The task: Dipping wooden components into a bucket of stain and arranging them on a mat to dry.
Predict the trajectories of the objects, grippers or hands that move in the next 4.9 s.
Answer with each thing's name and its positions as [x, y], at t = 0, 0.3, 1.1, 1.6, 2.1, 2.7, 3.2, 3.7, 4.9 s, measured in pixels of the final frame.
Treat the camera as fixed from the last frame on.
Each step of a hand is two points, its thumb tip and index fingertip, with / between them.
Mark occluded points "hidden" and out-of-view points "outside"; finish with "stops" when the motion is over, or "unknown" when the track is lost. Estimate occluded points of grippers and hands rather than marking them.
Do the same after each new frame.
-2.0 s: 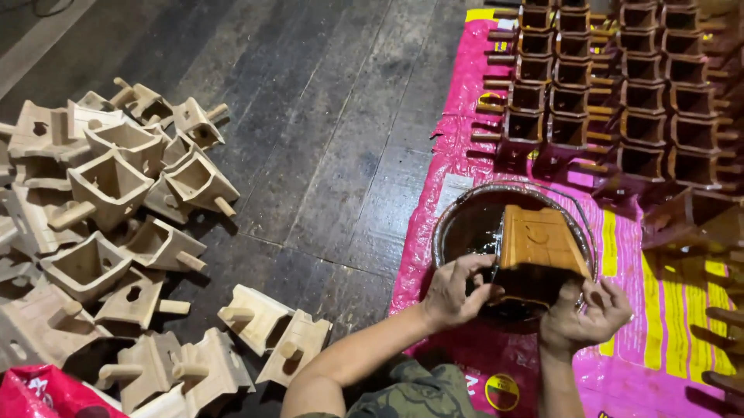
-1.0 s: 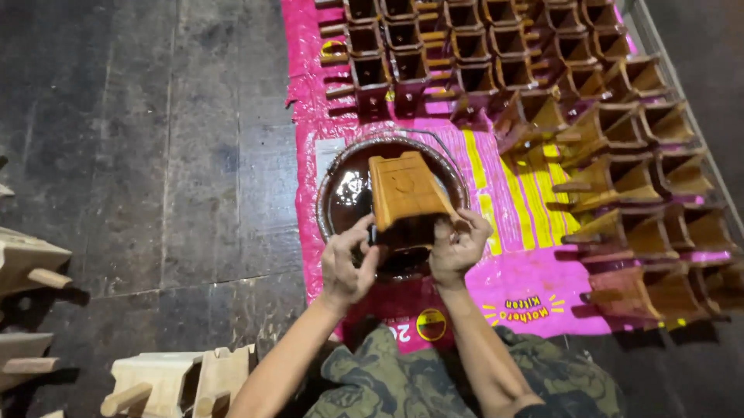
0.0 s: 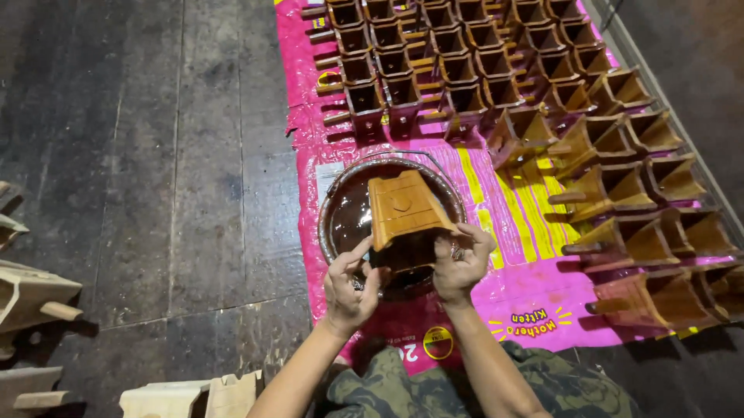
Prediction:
tapered wooden box with peg: [409, 219] [409, 209] [403, 215] [394, 212] [526, 167] [520, 213] [525, 218] [518, 220] [540, 175]
left hand: [377, 267]/[360, 257] [384, 260]/[356, 240] [381, 259]/[362, 242] [359, 253]/[344, 241] [347, 254]/[302, 220] [304, 255]/[266, 239] [295, 262]/[258, 251] [298, 269]/[263, 252] [298, 270]/[259, 255]
right hand: [437, 237]/[463, 225] [437, 227]/[460, 217] [431, 224]/[456, 219] [417, 236]/[448, 215] [566, 186]/[587, 189] [526, 227]/[523, 239] [544, 197]/[564, 175] [528, 213]/[517, 190] [551, 186]/[556, 207]

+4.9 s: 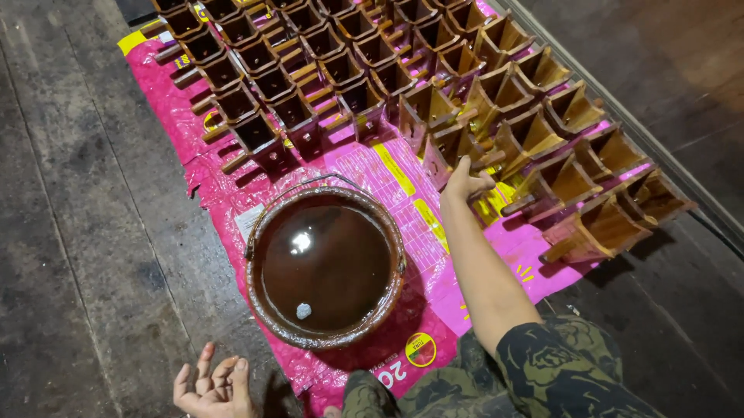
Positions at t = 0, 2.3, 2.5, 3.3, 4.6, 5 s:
tapered wooden box with peg: hidden outside outside outside [230, 356] [247, 334]
left hand: [240, 361]/[187, 367] outside outside [300, 289]/[290, 294] [190, 394]/[182, 382] [203, 387]/[187, 375]

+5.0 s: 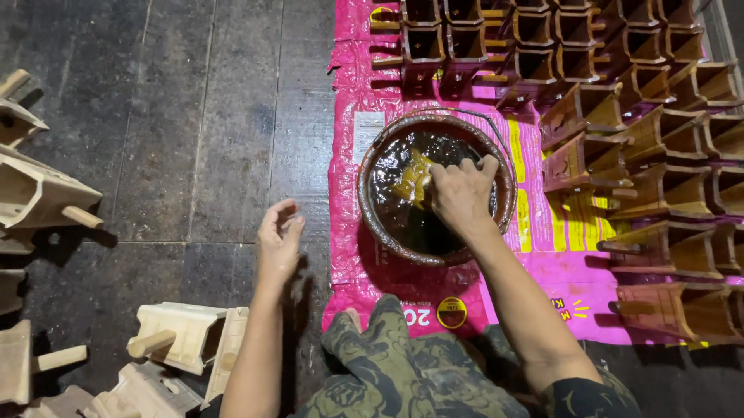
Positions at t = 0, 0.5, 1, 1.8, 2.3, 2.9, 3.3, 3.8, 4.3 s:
tapered wooden box with peg: [417, 180] [435, 179] [441, 178] [453, 187] [459, 187] [471, 182] [481, 180] [470, 183] [463, 191]
left hand: [302, 218]/[292, 201] [391, 200]/[369, 178] [415, 179]/[377, 176] [436, 202]/[397, 176] [438, 205]/[405, 180] [447, 210]/[412, 186] [434, 223]/[411, 199] [423, 225]/[403, 195] [436, 221]/[407, 185]
right hand: [437, 182]/[437, 177] [465, 200]/[480, 190] [463, 222]/[485, 218] [497, 219]/[506, 217] [494, 199]/[513, 189] [497, 188]/[514, 175] [514, 202]/[535, 186] [504, 206]/[525, 192] [492, 193]/[523, 190]

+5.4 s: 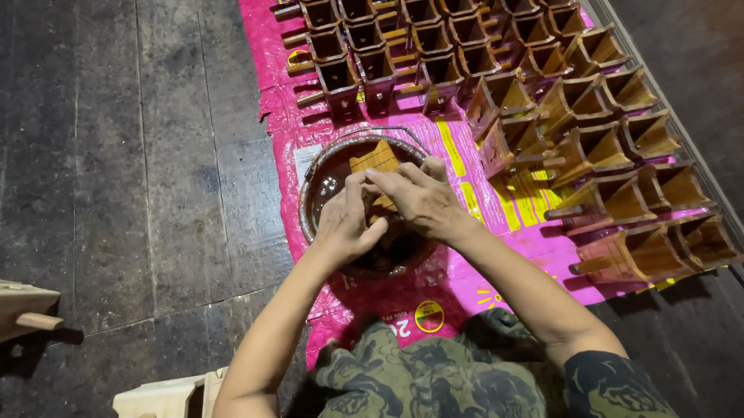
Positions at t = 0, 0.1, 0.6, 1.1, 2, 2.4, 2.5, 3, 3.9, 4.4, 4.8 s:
tapered wooden box with peg: [378, 176] [377, 178] [390, 203] [390, 194] [398, 190] [410, 196] [397, 208] [409, 195] [405, 196] [391, 207] [524, 182]
left hand: [384, 219]/[372, 180] [387, 218]/[374, 177] [357, 213]/[309, 190] [387, 223]/[336, 191] [380, 230]/[332, 199] [384, 242]/[341, 208] [378, 232]/[338, 202] [380, 239]/[343, 207] [381, 242]/[345, 211] [373, 228]/[333, 199] [357, 251]/[289, 208]
right hand: [376, 202]/[372, 174] [379, 198]/[373, 172] [420, 197]/[438, 159] [421, 197]/[451, 167] [432, 201]/[470, 178] [443, 218]/[478, 202] [431, 207]/[459, 192] [437, 219]/[471, 208] [436, 218]/[466, 209] [424, 208]/[452, 195] [571, 197]/[580, 205]

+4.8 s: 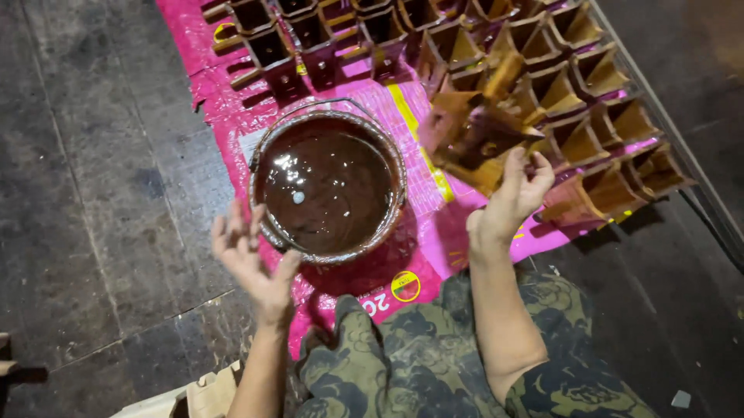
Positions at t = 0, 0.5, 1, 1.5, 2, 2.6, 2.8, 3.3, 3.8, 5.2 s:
tapered wooden box with peg: [479, 139] [489, 156] [486, 150] stops
tapered wooden box with peg: [151, 408] [151, 408] [151, 408] [151, 408] [151, 408] outside outside [169, 263] [304, 200] [328, 193]
left hand: [305, 247]/[222, 213] [253, 267]/[200, 255] [239, 272]/[190, 261] [244, 271]/[192, 262] [155, 312]/[95, 326] outside outside [225, 238]/[204, 228] [314, 201]/[306, 194] [325, 188]/[318, 178]
right hand: [521, 151]/[532, 158] [516, 164]/[515, 178] [509, 157]/[509, 169] [510, 151]/[510, 163] [515, 169]/[522, 179] [514, 163]/[527, 169] [531, 168]/[537, 169] [534, 169]/[554, 155] [516, 176]/[538, 158] [496, 180]/[525, 161]

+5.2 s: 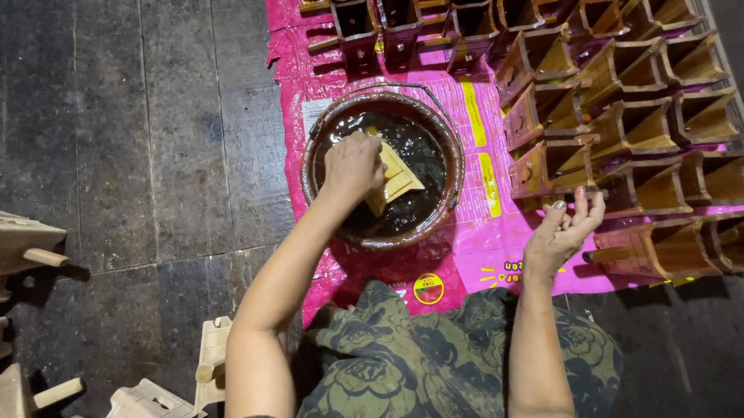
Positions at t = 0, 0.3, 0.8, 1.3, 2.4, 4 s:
tapered wooden box with peg: [389, 176] [389, 173] [388, 146] [392, 146] [374, 169] [417, 159]
left hand: [378, 170]/[374, 159] [374, 163]/[365, 153] [341, 153]/[329, 149] [343, 161]/[332, 158] [309, 191]/[297, 180] outside
right hand: [561, 206]/[600, 195] [556, 200]/[589, 190] [424, 198]/[441, 189] [416, 169]/[428, 177] [394, 177]/[429, 160] [442, 160]/[445, 166]

